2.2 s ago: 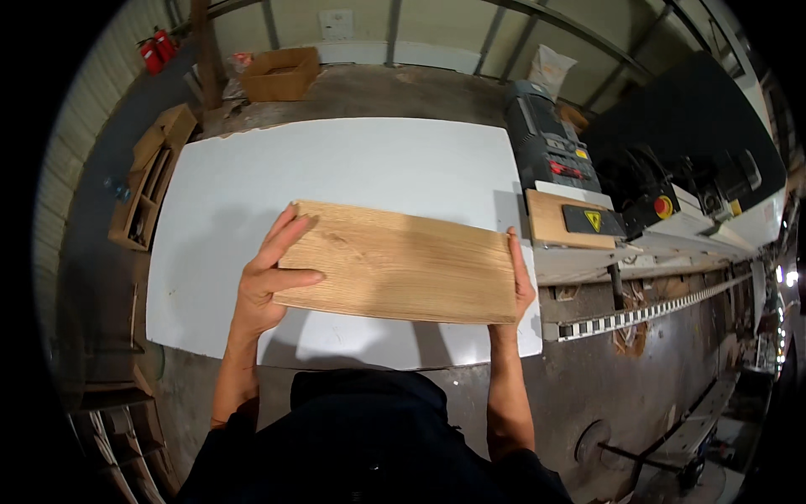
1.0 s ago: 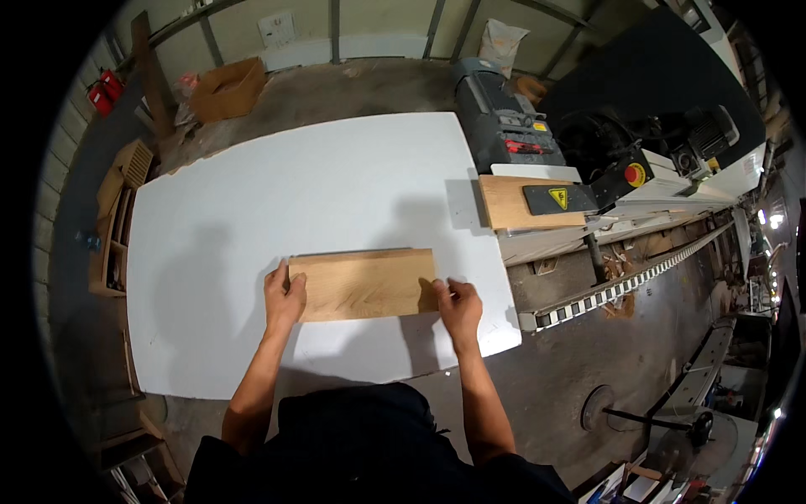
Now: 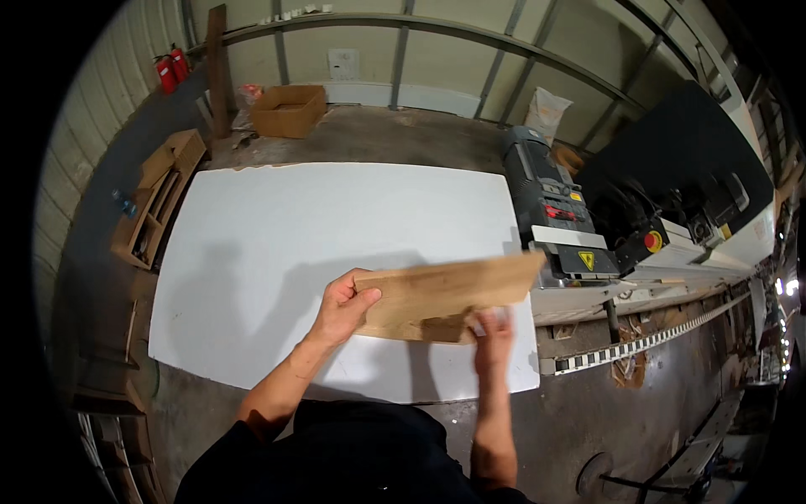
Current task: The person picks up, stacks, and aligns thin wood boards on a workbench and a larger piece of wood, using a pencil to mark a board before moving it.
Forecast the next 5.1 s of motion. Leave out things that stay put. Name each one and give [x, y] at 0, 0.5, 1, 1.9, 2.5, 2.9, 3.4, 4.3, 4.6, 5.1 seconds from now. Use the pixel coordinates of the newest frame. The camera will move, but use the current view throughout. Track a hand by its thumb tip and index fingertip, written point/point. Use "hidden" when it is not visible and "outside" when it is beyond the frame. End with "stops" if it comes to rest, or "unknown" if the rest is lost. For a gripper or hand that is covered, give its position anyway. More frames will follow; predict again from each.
thin oak-grain board: [447, 290] [393, 278] [394, 265] [409, 310] hidden hidden hidden hidden hidden hidden
left hand: [377, 292]/[382, 283] [325, 298]/[344, 291] [295, 287]/[306, 267] [350, 289]/[339, 284] [361, 305]/[355, 288] [356, 325]/[340, 290] [359, 325]/[335, 283] [359, 326]/[339, 279] [361, 325]/[342, 278] [378, 263]/[373, 275]
right hand: [484, 311]/[496, 299] [534, 296]/[528, 270] [503, 319]/[519, 263] [471, 312]/[479, 311] [462, 318]/[465, 306] [460, 337]/[477, 310] [467, 337]/[481, 316] [471, 334]/[484, 312] [470, 332]/[484, 308] [495, 322]/[488, 329]

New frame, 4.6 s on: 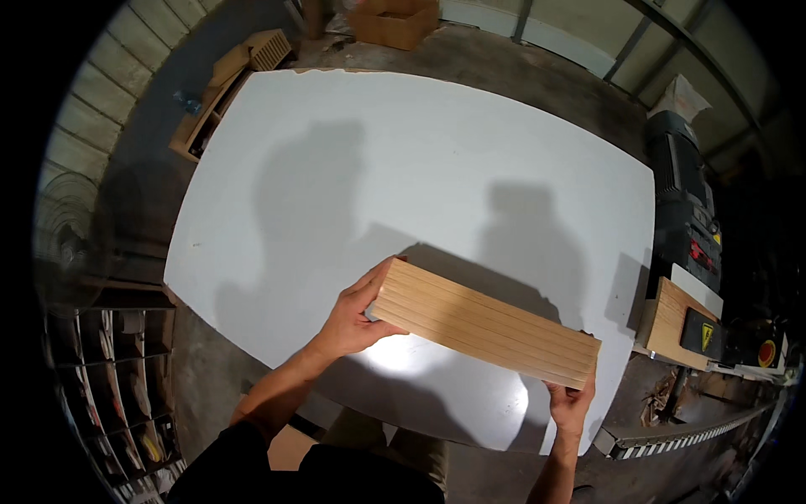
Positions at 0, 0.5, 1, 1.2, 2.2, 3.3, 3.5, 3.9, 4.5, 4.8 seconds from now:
squared stack of wood boards: [485, 324] [498, 343] [458, 488] outside outside outside outside [253, 492] stops
left hand: [410, 332]/[401, 259] [462, 266]/[449, 268] [507, 447]/[491, 411] [480, 502]/[463, 469] outside outside outside outside/[269, 502] stops
right hand: [546, 375]/[575, 345] [586, 394]/[569, 383] outside outside outside [221, 497]/[223, 495] [227, 492]/[230, 490] [237, 481]/[239, 479] stops

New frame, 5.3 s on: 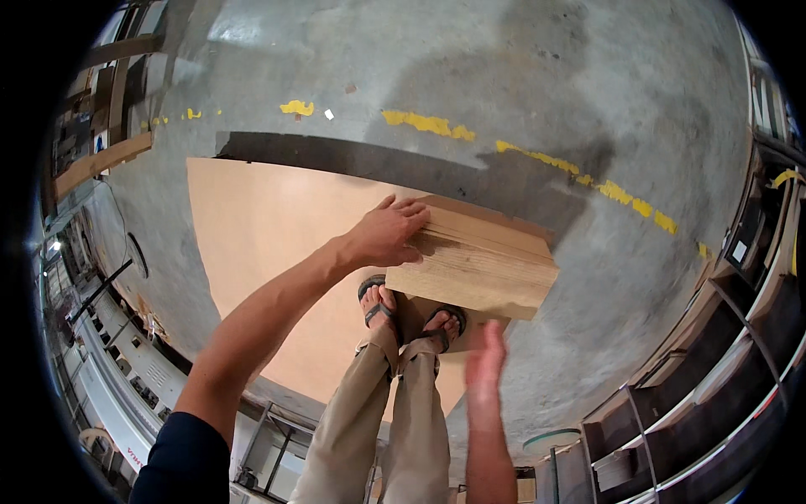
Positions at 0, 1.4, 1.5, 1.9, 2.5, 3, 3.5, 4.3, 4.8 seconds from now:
left hand: [417, 252]/[427, 205] [514, 276]/[508, 250] [515, 277]/[510, 248] [510, 279]/[509, 243] [510, 278]/[511, 244] [384, 226]/[362, 209] [405, 251]/[407, 234] [417, 252]/[414, 233] [418, 250]/[412, 229]
right hand: [492, 321]/[487, 315] [525, 309]/[511, 288] [524, 310]/[511, 288] [520, 310]/[504, 288] [529, 308]/[511, 286] [541, 287]/[545, 277] [545, 274]/[537, 269] stops

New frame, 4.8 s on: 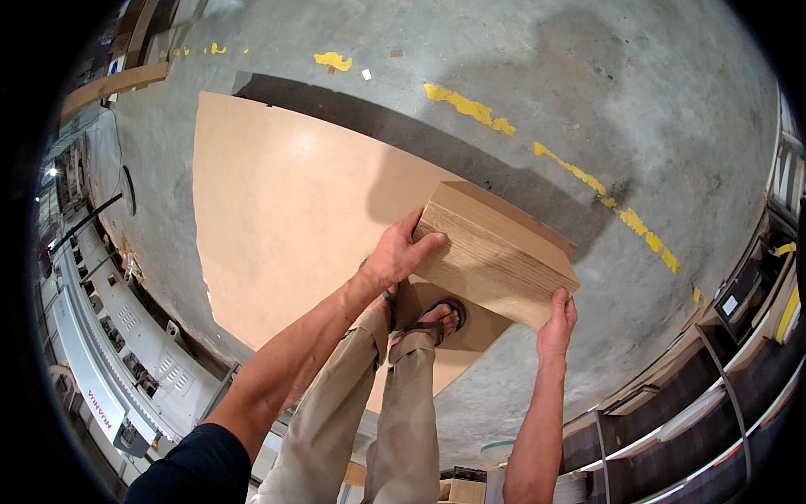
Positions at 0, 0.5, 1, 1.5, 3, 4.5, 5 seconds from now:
squared stack of wood boards: [495, 258] [496, 259] [467, 250] [472, 250] hidden hidden hidden
loose pile of wood boards: hidden hidden hidden hidden [214, 499] [210, 481] [207, 471]
left hand: [441, 237]/[436, 213] [433, 237]/[423, 218] [436, 253]/[447, 246] [448, 250]/[457, 243] [373, 455]/[379, 452] [215, 454]/[216, 458] [222, 455]/[224, 459]
right hand: [564, 290]/[554, 280] [569, 290]/[565, 278] [446, 226]/[465, 193] [464, 218]/[475, 192] [298, 503]/[299, 491] [204, 448]/[204, 443] [199, 437]/[193, 432]

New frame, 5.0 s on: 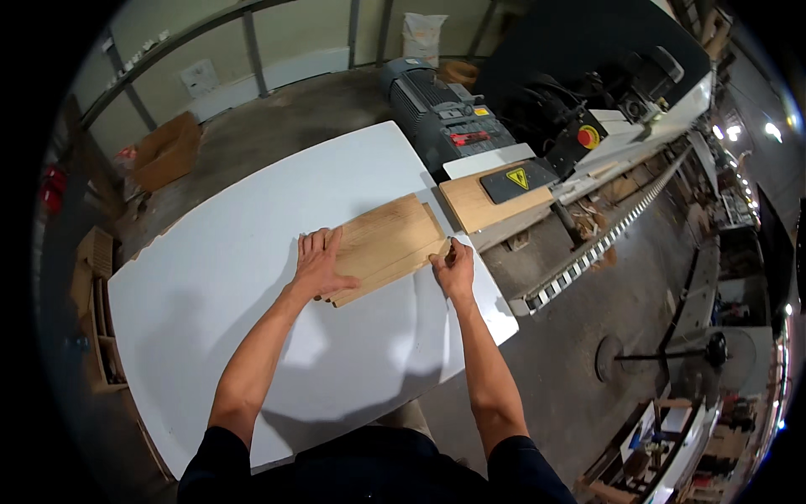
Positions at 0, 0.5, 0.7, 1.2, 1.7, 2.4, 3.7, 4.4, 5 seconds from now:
loose pile of wood boards: [380, 248] [388, 261] [388, 278] [381, 296] [381, 296] [353, 294] [357, 300] [374, 292] [374, 285]
thin oak-grain board: [496, 197] [496, 197] [496, 197] [466, 210] [378, 279] [353, 284] hidden hidden hidden
thin oak-grain board: hidden hidden hidden [488, 185] [488, 185] [488, 185] [385, 262] [371, 268] [350, 267]
left hand: [355, 283]/[336, 228] [345, 289]/[318, 255] [343, 299]/[319, 266] [389, 294]/[377, 279] [325, 307]/[323, 298] [319, 307]/[303, 304] [325, 310]/[321, 300] [328, 315]/[309, 305] [311, 313]/[306, 312]
right hand: [434, 258]/[453, 243] [430, 277]/[437, 271] [443, 287]/[445, 280] [451, 224]/[443, 224] [426, 269]/[423, 270] [476, 217]/[459, 221] [376, 297]/[367, 303] [440, 258]/[442, 248] [426, 264]/[428, 257]

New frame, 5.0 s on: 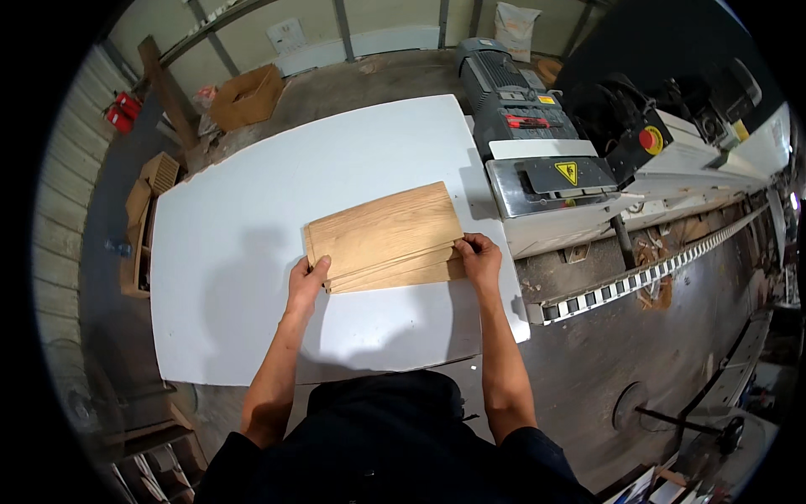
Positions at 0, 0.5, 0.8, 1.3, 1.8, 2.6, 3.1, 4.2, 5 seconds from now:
loose pile of wood boards: [384, 242] [388, 238] [386, 239] [386, 241] [378, 244] [361, 249] [352, 240] [328, 230] [328, 230]
thin oak-grain board: [384, 228] [382, 221] [383, 222] [384, 225] [382, 228] [372, 238] [361, 233] [376, 231] [376, 231]
thin oak-grain board: hidden hidden hidden hidden hidden [386, 282] [384, 280] [341, 283] [246, 241]
left hand: [328, 258]/[326, 258] [326, 256]/[324, 257] [326, 255]/[326, 258] [329, 255]/[328, 258] [327, 256]/[324, 258] [319, 260]/[319, 264] [302, 255]/[310, 255] [264, 300]/[299, 298] [217, 278]/[222, 274]
right hand: [457, 242]/[462, 236] [451, 242]/[461, 239] [454, 244]/[460, 241] [452, 240]/[459, 243] [451, 255]/[461, 245] [417, 282]/[411, 268] [425, 290]/[417, 276] [404, 319]/[390, 301] [513, 203]/[504, 213]

